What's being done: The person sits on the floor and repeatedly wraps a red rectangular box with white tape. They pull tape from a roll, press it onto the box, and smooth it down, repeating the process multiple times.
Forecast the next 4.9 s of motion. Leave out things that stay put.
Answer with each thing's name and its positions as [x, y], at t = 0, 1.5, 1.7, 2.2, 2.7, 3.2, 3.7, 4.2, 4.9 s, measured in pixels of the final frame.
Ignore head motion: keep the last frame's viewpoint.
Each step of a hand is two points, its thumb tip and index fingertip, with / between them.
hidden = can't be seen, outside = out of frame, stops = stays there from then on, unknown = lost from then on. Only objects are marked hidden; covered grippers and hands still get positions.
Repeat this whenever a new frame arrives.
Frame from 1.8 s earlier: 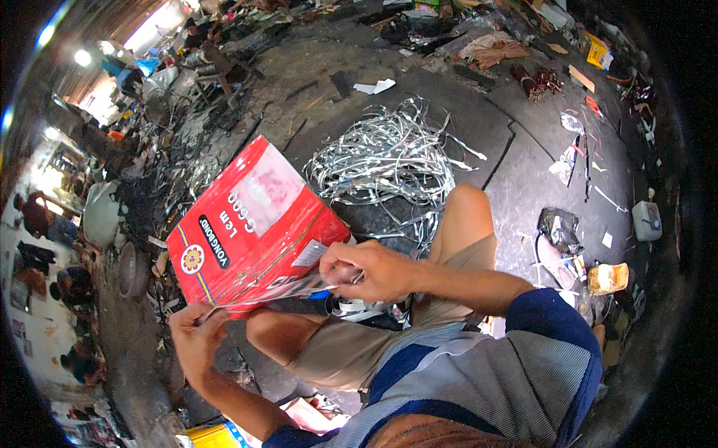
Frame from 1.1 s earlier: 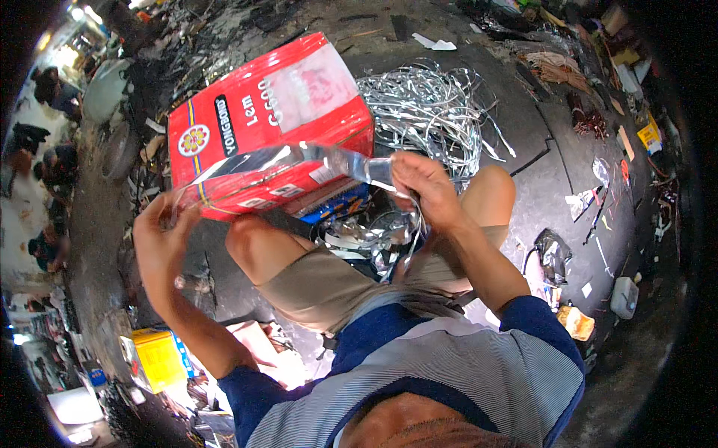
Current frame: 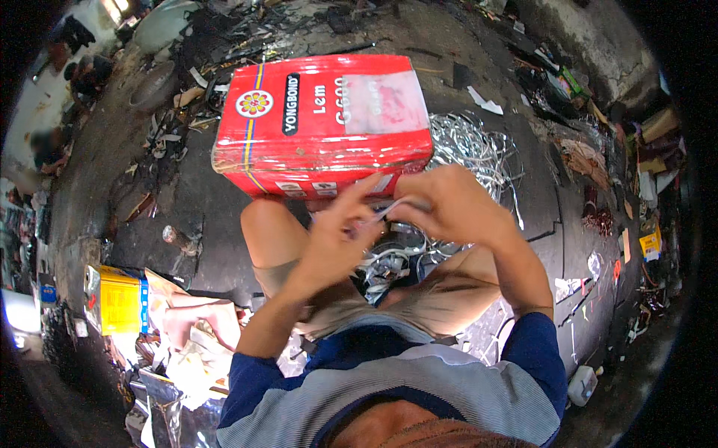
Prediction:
white and silver strip: [384, 211] [275, 115] [276, 111] [275, 113] [283, 111] [288, 114] [293, 116] [401, 138] [406, 159]
left hand: [375, 230]/[367, 186] [399, 116]/[395, 108] [403, 112]/[401, 104] [400, 107]/[399, 106] [408, 105]/[406, 101] [418, 104]/[416, 102] [409, 108]/[411, 104] [404, 106]/[410, 102] [405, 113]/[417, 104]
right hand: [402, 209]/[410, 197] [415, 114]/[415, 106] [419, 113]/[419, 105] [416, 107]/[420, 101] [419, 92]/[425, 111] [437, 97]/[431, 117] [418, 97]/[412, 100] [401, 179]/[400, 183] [417, 193]/[421, 194]

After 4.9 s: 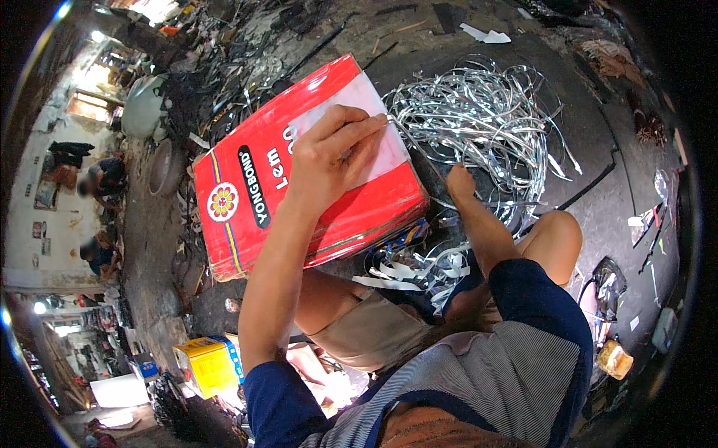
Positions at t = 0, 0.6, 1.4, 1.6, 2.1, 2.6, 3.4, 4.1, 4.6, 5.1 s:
white and silver strip: [421, 153] [445, 183] hidden hidden hidden hidden hidden hidden hidden hidden
white and silver strip: hidden hidden hidden [420, 276] [416, 283] [368, 302] [260, 241] [254, 196] [254, 208] [247, 216]
left hand: [373, 137]/[381, 121] [394, 149]/[396, 109] [439, 255]/[450, 225] [430, 287]/[427, 262] [405, 289]/[403, 272] [295, 302]/[285, 287] [171, 264]/[172, 256] [362, 137]/[351, 111] [371, 151]/[368, 138] [358, 153]/[355, 143]
right hand: [454, 170]/[459, 169] [475, 176]/[473, 177] [413, 283]/[406, 271] [429, 278]/[425, 272] [441, 281]/[439, 262] [421, 302]/[421, 299] [400, 205]/[405, 204] [374, 139]/[368, 109] [386, 142]/[383, 126] [375, 153]/[391, 144]

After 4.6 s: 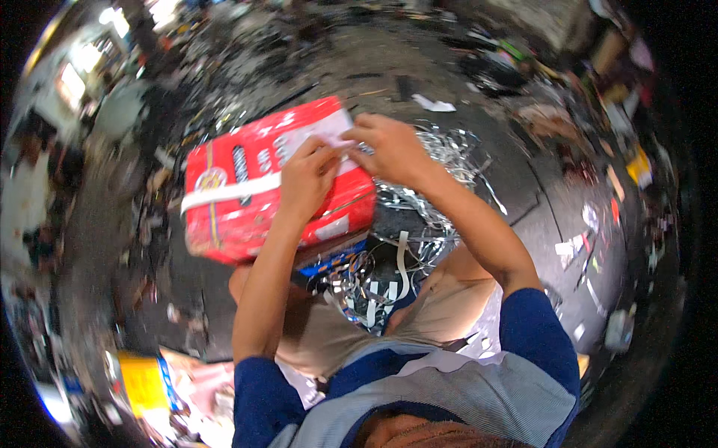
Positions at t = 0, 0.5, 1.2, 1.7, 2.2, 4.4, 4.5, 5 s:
white and silver strip: [241, 189] [240, 187] [238, 186] [233, 189] [243, 191] [416, 178] [415, 180] [410, 237]
left hand: [338, 162]/[337, 152] [329, 162]/[328, 155] [327, 160]/[325, 157] [333, 153]/[329, 152] [353, 145]/[350, 145] [394, 181]/[376, 142] [400, 186]/[381, 149] [349, 309]/[353, 317]
right hand: [351, 154]/[350, 144] [342, 162]/[353, 159] [340, 154]/[345, 150] [350, 141]/[361, 147] [367, 138]/[372, 149] [406, 169]/[409, 165] [406, 170]/[408, 165] [460, 131]/[466, 130]

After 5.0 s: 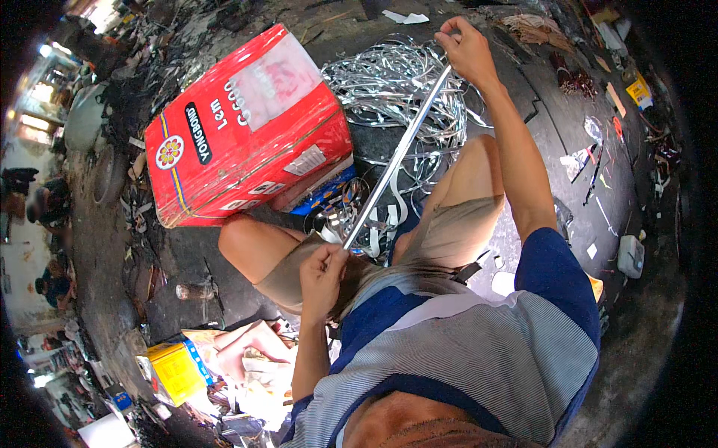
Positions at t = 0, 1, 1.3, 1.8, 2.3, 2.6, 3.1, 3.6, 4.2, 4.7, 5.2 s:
white and silver strip: [398, 155] [397, 103] hidden hidden hidden hidden hidden hidden hidden hidden hidden
white and silver strip: hidden hidden [374, 235] [337, 207] [196, 139] [196, 148] [194, 144] [198, 138] [194, 141] [204, 139] [204, 143]
left hand: [344, 246]/[351, 253] [348, 249]/[345, 243] [375, 247]/[370, 237] [299, 238]/[301, 242] [138, 165]/[129, 153] [293, 78]/[286, 64] [299, 79]/[294, 74] [299, 76]/[292, 74] [298, 73]/[295, 70] [311, 61]/[306, 63] [304, 65]/[304, 65]
right hand: [438, 34]/[445, 33] [412, 103]/[412, 98] [397, 238]/[397, 233] [361, 192]/[362, 183] [289, 69]/[288, 62] [293, 72]/[296, 60] [313, 71]/[313, 64] [314, 66]/[314, 60] [309, 47]/[320, 55] [322, 51]/[335, 65] [311, 44]/[318, 52]

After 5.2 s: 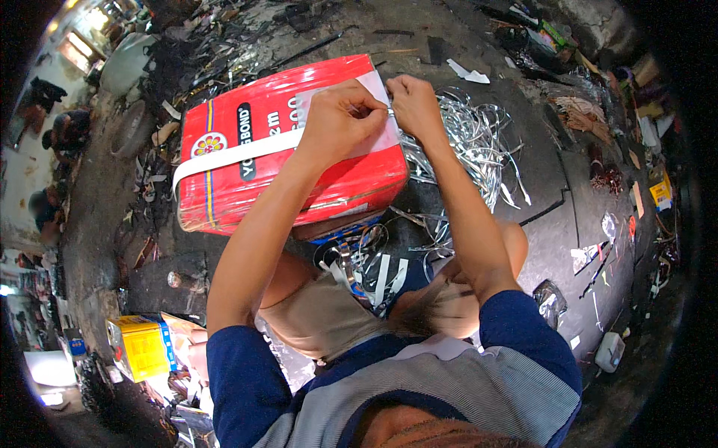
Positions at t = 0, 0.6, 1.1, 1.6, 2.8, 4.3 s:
white and silver strip: [247, 151] [256, 146] [265, 148] [394, 143] [423, 191] hidden
left hand: [380, 110]/[379, 109] [381, 108]/[380, 107] [381, 108]/[381, 104] [384, 108]/[383, 109] [378, 110]/[386, 95] [259, 122]/[249, 92]
right hand: [387, 84]/[390, 93] [397, 56]/[399, 72] [391, 97]/[385, 102] [403, 186]/[405, 190] [428, 191]/[429, 196] [368, 112]/[369, 95]

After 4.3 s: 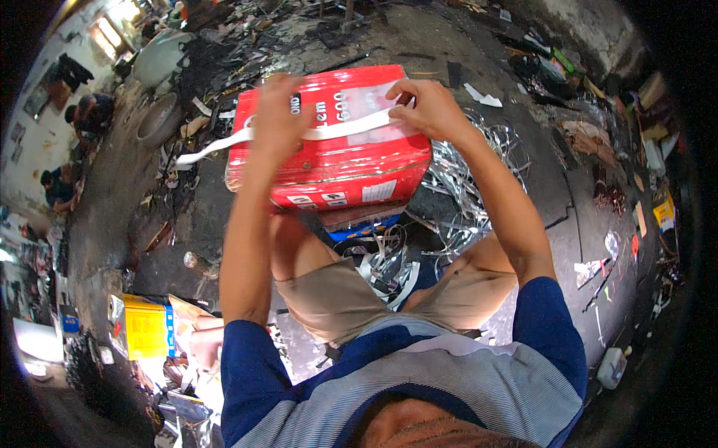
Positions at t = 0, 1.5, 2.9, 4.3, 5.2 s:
white and silver strip: [309, 133] [289, 138] [292, 140] [413, 162] [480, 175]
left hand: [306, 110]/[301, 85] [396, 122]/[391, 119] [409, 113]/[408, 112] [404, 119]/[414, 111] [415, 126]/[421, 106]
right hand: [397, 113]/[398, 100] [408, 118]/[411, 113] [417, 91]/[414, 97] [429, 199]/[433, 201] [470, 169]/[469, 172]

